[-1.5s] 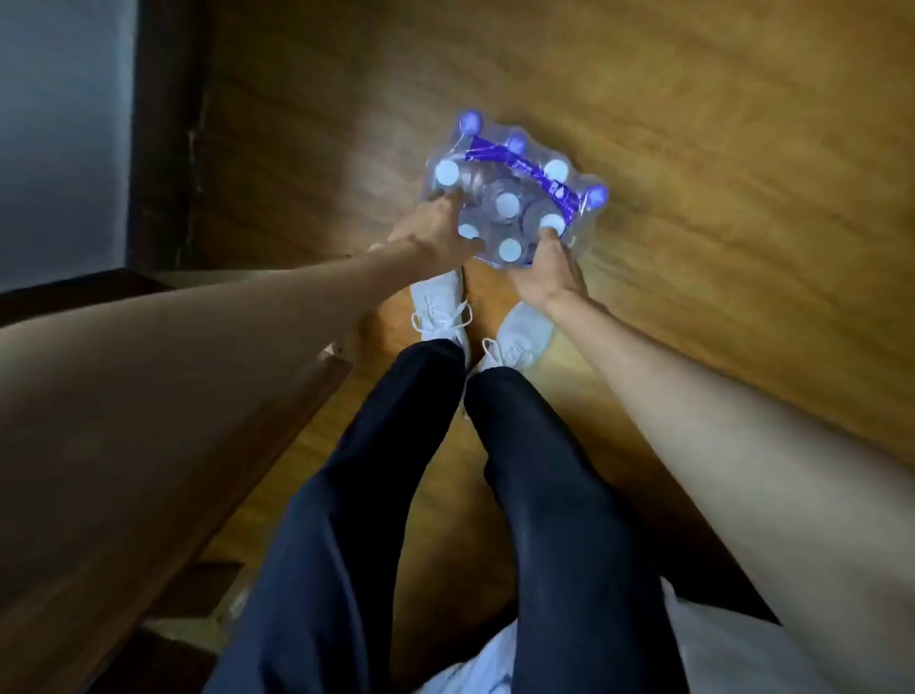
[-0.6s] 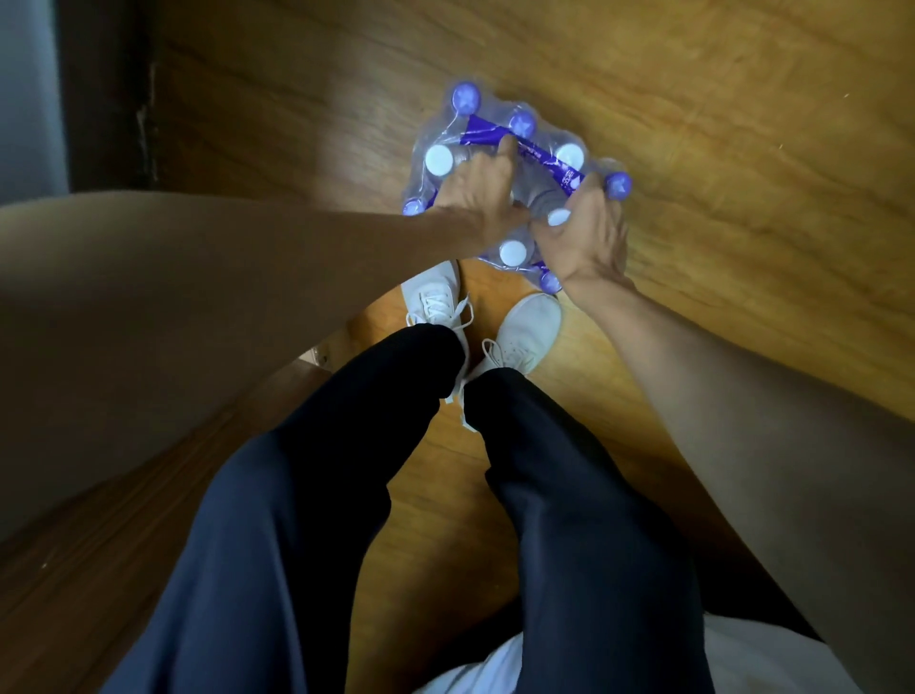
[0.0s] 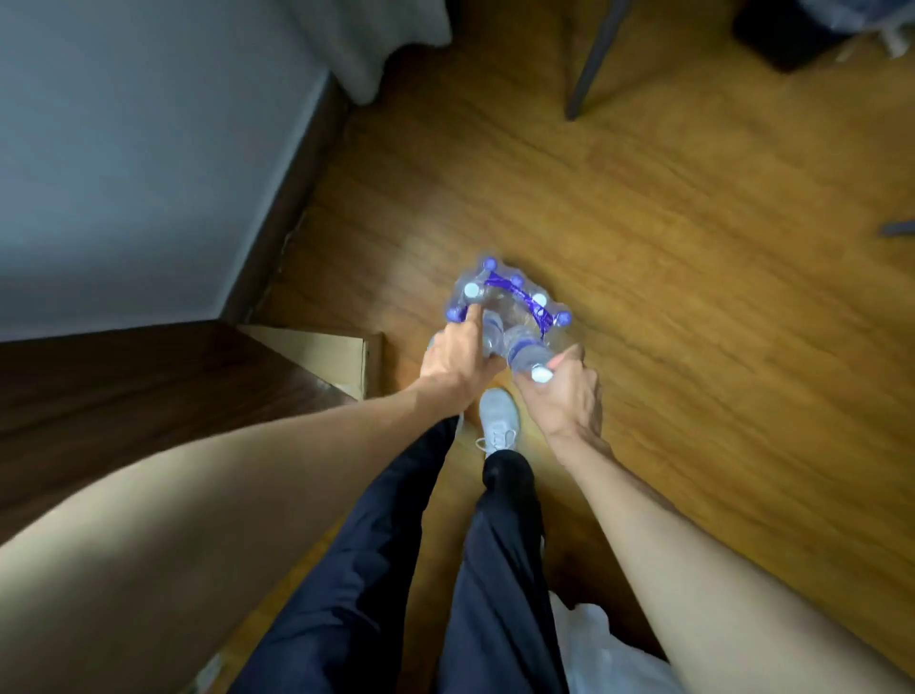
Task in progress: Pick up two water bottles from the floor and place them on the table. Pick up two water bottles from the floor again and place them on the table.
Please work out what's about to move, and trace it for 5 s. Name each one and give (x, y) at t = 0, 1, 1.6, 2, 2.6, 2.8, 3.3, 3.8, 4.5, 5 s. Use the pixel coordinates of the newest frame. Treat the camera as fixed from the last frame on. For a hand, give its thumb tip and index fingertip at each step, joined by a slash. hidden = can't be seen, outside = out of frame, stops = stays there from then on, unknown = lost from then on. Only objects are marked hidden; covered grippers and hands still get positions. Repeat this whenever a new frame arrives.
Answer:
clear water bottle with white cap and blue label: (489, 332) hidden hidden hidden outside outside outside outside outside outside
clear water bottle with white cap and blue label: (528, 355) hidden hidden hidden outside outside outside outside outside outside

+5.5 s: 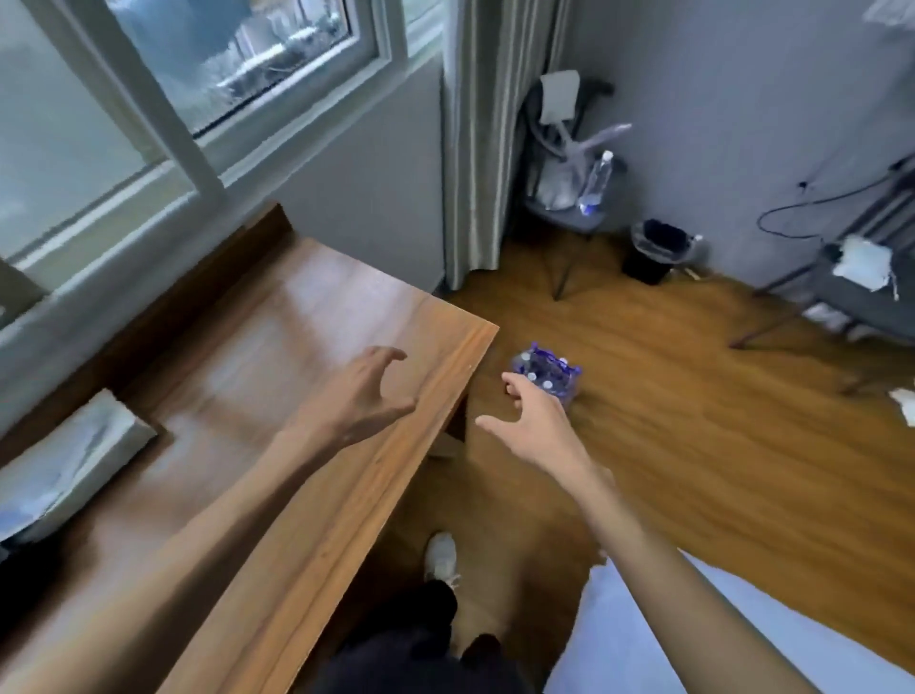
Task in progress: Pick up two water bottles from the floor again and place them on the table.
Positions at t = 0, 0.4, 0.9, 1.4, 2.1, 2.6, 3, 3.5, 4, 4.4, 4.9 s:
clear water bottle with white cap and blue label: hidden hidden (539, 370) (539, 370) (543, 361) (580, 299) (597, 235) (506, 247) (350, 377) (188, 618) outside
clear water bottle with white cap and blue label: hidden hidden (553, 377) (553, 377) (555, 369) (598, 306) (619, 247) (554, 250) (400, 354) (239, 539) outside
left hand: (420, 399)/(405, 358) (533, 308)/(526, 285) (573, 309)/(562, 300) (542, 372)/(537, 367) (546, 362)/(536, 355) (584, 305)/(575, 295) (607, 234)/(591, 228) (505, 244)/(483, 248) (332, 344)/(309, 366) (130, 586)/(95, 644) outside
right hand: (476, 420)/(503, 375) (554, 336)/(576, 321) (581, 325)/(591, 328) (546, 375)/(556, 377) (551, 366)/(562, 365) (594, 306)/(603, 305) (611, 242)/(621, 237) (521, 241)/(533, 226) (359, 344)/(368, 317) (146, 590)/(161, 528) outside

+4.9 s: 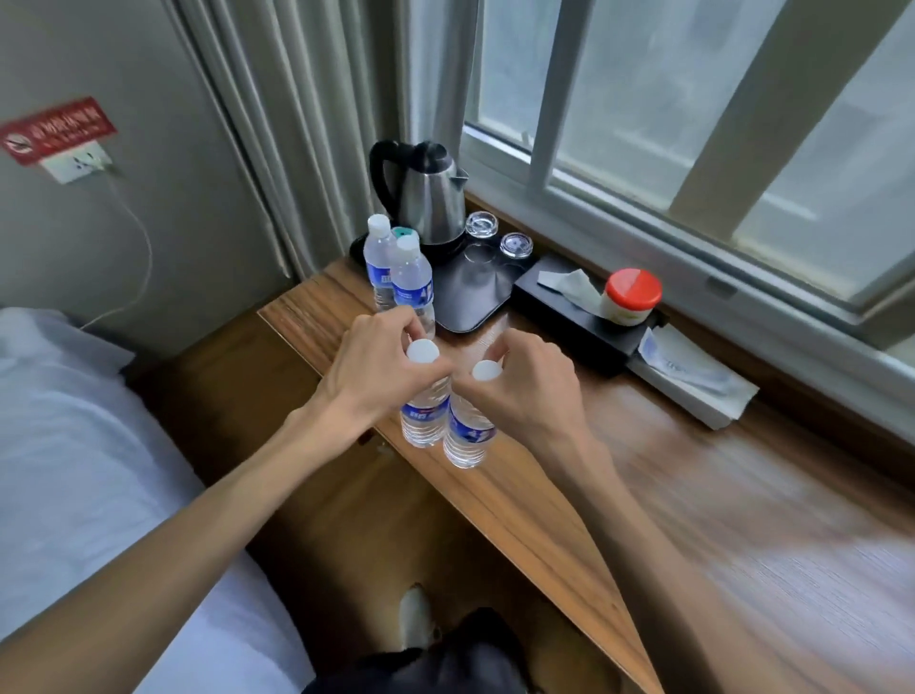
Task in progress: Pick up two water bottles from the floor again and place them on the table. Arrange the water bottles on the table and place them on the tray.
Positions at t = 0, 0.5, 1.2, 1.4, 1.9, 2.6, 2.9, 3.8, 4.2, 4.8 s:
clear water bottle with white cap and blue label: (425, 398) (344, 302) (333, 262) (331, 258) (341, 275) (331, 285) (304, 202) (435, 170) (449, 175) (436, 156)
clear water bottle with white cap and blue label: (472, 419) (377, 322) (359, 282) (353, 274) (368, 294) (372, 309) (424, 291) (466, 214) (473, 203) (455, 163)
left hand: (454, 360)/(424, 349) (365, 277)/(347, 268) (347, 256)/(341, 244) (346, 259)/(341, 245) (329, 298)/(347, 257) (346, 321)/(347, 293) (324, 250)/(328, 224) (458, 238)/(452, 226) (468, 247)/(464, 235) (424, 244)/(442, 221)
right hand: (454, 372)/(489, 373) (366, 286)/(399, 294) (362, 261)/(384, 267) (357, 258)/(375, 265) (355, 311)/(395, 297) (357, 319)/(394, 317) (401, 310)/(441, 324) (459, 258)/(484, 256) (470, 255)/(496, 251) (487, 269)/(511, 250)

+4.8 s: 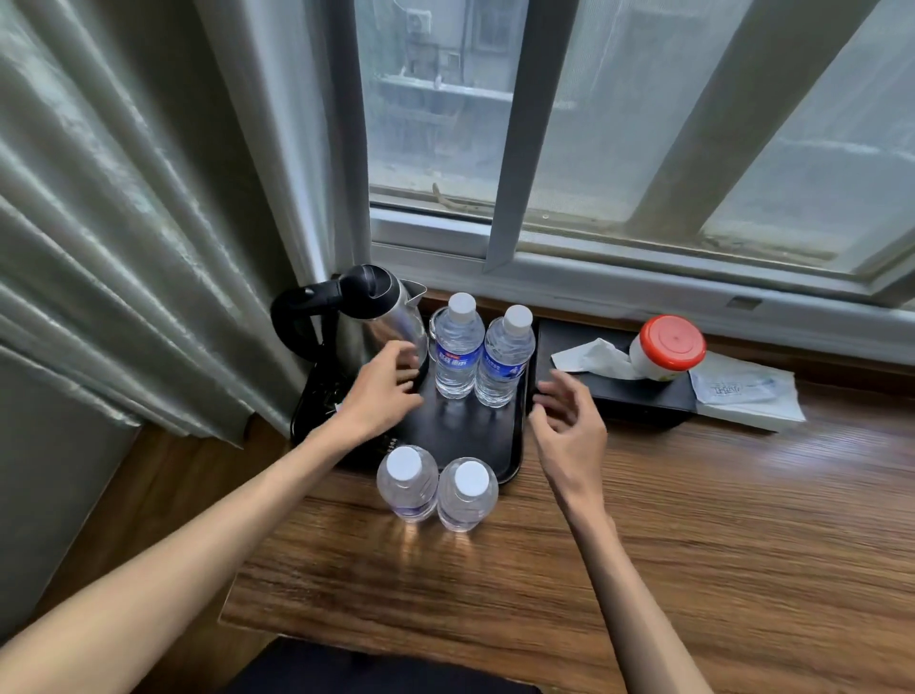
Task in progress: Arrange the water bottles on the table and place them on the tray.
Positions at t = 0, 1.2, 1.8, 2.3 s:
clear water bottle with white cap and blue label: (409, 484) (446, 412) (446, 388) (445, 385)
clear water bottle with white cap and blue label: (466, 495) (504, 419) (496, 397) (494, 397)
left hand: (416, 402)/(415, 356) (466, 458)/(452, 406) (467, 427)/(447, 392) (463, 429)/(439, 385)
right hand: (533, 411)/(549, 374) (476, 454)/(501, 416) (470, 421)/(510, 394) (470, 425)/(508, 392)

